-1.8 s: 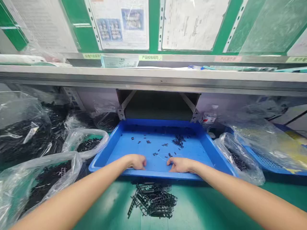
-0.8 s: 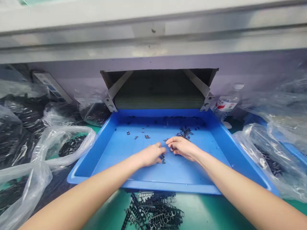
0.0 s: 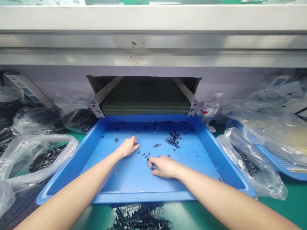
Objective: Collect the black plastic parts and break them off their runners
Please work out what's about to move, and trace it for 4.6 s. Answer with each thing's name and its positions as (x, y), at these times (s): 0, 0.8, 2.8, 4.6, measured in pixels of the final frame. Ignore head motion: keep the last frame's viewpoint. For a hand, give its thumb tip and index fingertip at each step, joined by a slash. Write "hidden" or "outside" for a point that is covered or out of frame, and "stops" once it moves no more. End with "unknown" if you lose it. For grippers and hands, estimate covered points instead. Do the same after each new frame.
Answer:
handful of small black plastic parts: hidden hidden (112, 151) (74, 161)
left hand: (138, 146)/(136, 146) (168, 141)/(168, 139) (118, 137)/(116, 141) unknown
right hand: (153, 176)/(151, 171) (190, 139)/(189, 144) (116, 150)/(110, 148) (71, 166)/(66, 153)

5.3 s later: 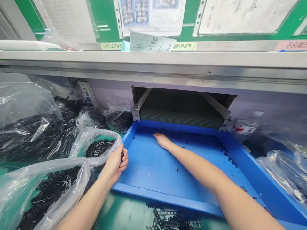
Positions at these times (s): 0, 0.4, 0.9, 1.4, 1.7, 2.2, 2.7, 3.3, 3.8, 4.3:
handful of small black plastic parts: (122, 155) (123, 156) (131, 162) hidden hidden hidden hidden hidden hidden hidden
left hand: (125, 142)/(124, 154) (126, 144)/(126, 155) (136, 148)/(140, 158) (103, 128)/(103, 135) (142, 154)/(139, 146) (152, 166)/(150, 164) (154, 167)/(150, 165) (155, 167)/(151, 165) (156, 168)/(152, 167) (156, 168)/(152, 168)
right hand: (157, 137)/(151, 134) (181, 140)/(175, 136) (150, 150)/(151, 139) (169, 166)/(162, 154) (182, 161)/(175, 155) (182, 139)/(181, 133) (201, 142)/(200, 137) (209, 148)/(209, 151) (221, 157)/(222, 156) (205, 140)/(211, 138)

